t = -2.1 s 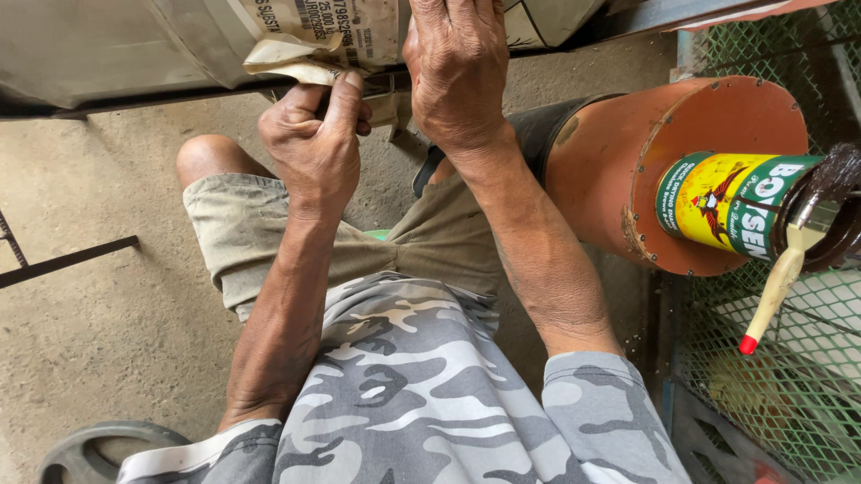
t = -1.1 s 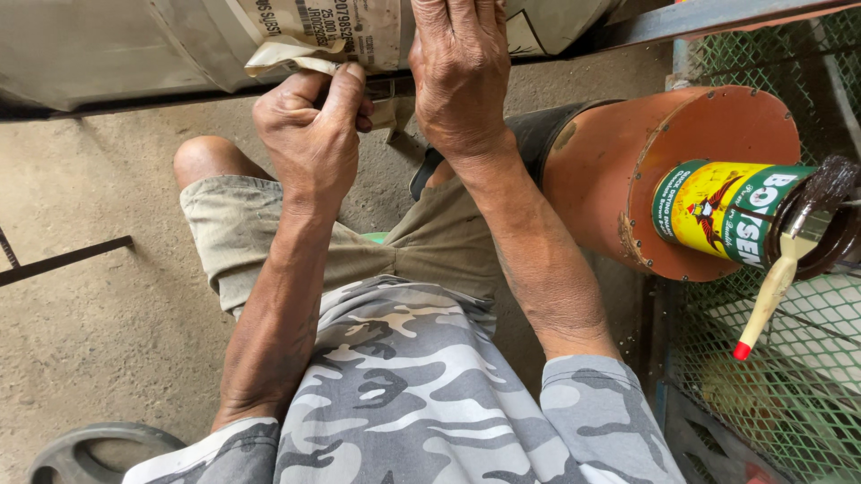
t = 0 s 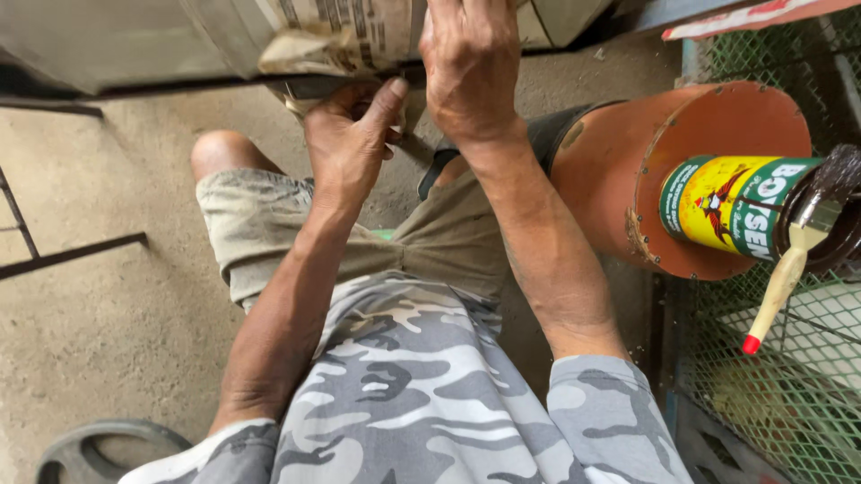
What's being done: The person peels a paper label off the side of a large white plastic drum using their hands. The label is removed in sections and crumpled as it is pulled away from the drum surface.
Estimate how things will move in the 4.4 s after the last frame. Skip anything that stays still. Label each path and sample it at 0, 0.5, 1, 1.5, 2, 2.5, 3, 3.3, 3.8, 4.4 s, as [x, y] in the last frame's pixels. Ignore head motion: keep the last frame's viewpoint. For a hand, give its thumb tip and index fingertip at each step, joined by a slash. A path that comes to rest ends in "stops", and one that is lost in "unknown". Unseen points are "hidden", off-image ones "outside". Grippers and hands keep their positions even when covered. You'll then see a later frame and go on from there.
printed paper label: [336, 36] [334, 39] [335, 37] [337, 33] [333, 27] [335, 21] [333, 14] stops
left hand: [397, 90]/[391, 99] [368, 73]/[384, 95] [369, 71]/[386, 99] [370, 72]/[386, 92] [366, 71]/[384, 85] [365, 69]/[383, 84] [363, 69]/[382, 83] [363, 70]/[382, 84] [363, 62]/[382, 76] [358, 87]/[385, 101]
right hand: [430, 5]/outside [426, 6]/outside [425, 9]/outside [426, 8]/outside [426, 10]/outside [433, 10]/outside [442, 16]/outside [448, 15]/outside [453, 13]/outside [412, 86]/[399, 62]

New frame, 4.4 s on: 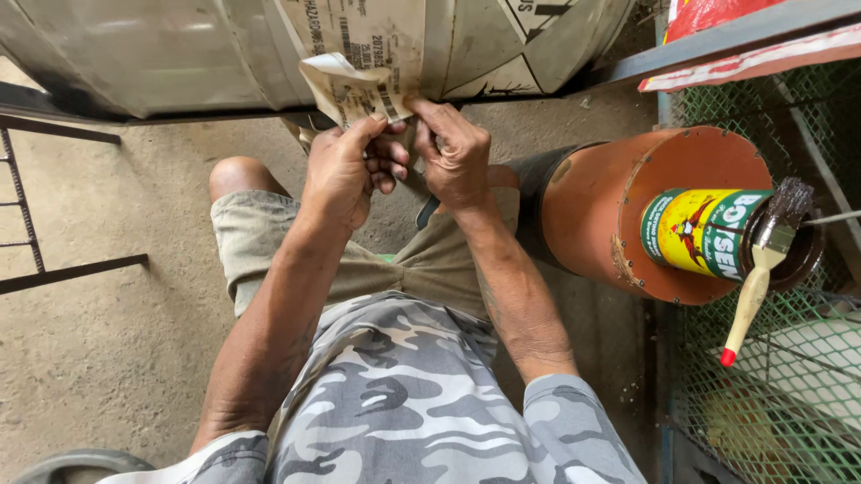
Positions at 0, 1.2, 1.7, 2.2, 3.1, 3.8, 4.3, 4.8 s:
printed paper label: [358, 56] [361, 52] [355, 48] [350, 30] [355, 17] [353, 8] stops
left hand: [375, 119]/[398, 133] [400, 137]/[391, 100] [391, 127]/[394, 97] [387, 106]/[393, 93] [393, 95]/[397, 92] [389, 86]/[390, 88] [387, 81]/[387, 83] [384, 76]/[381, 76]
right hand: [424, 120]/[414, 99] [429, 135]/[410, 112] [482, 33]/[472, 2] unknown

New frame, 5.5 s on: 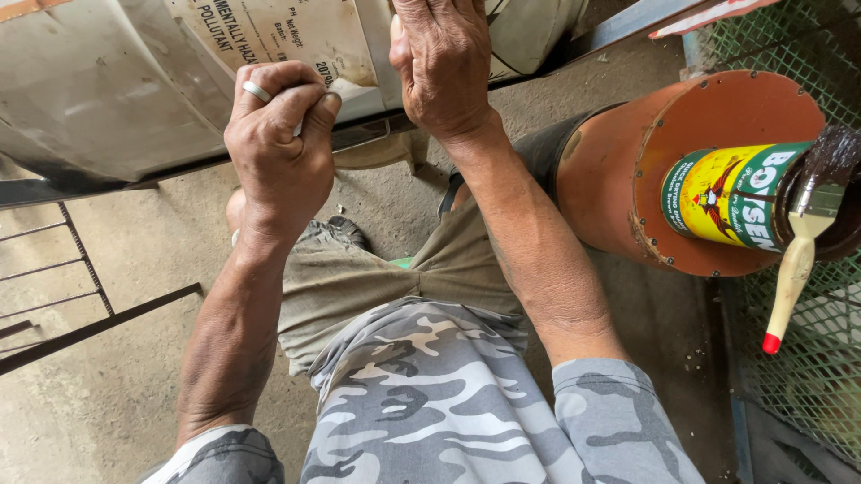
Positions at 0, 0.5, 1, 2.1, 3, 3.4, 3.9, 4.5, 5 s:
left hand: [335, 95]/[330, 96] [327, 98]/[319, 99] [328, 114]/[315, 104] [342, 116]/[337, 110] [325, 109]/[331, 106] [328, 108]/[325, 107] [318, 105]/[312, 109] [308, 108]/[301, 111] [300, 109]/[292, 112]

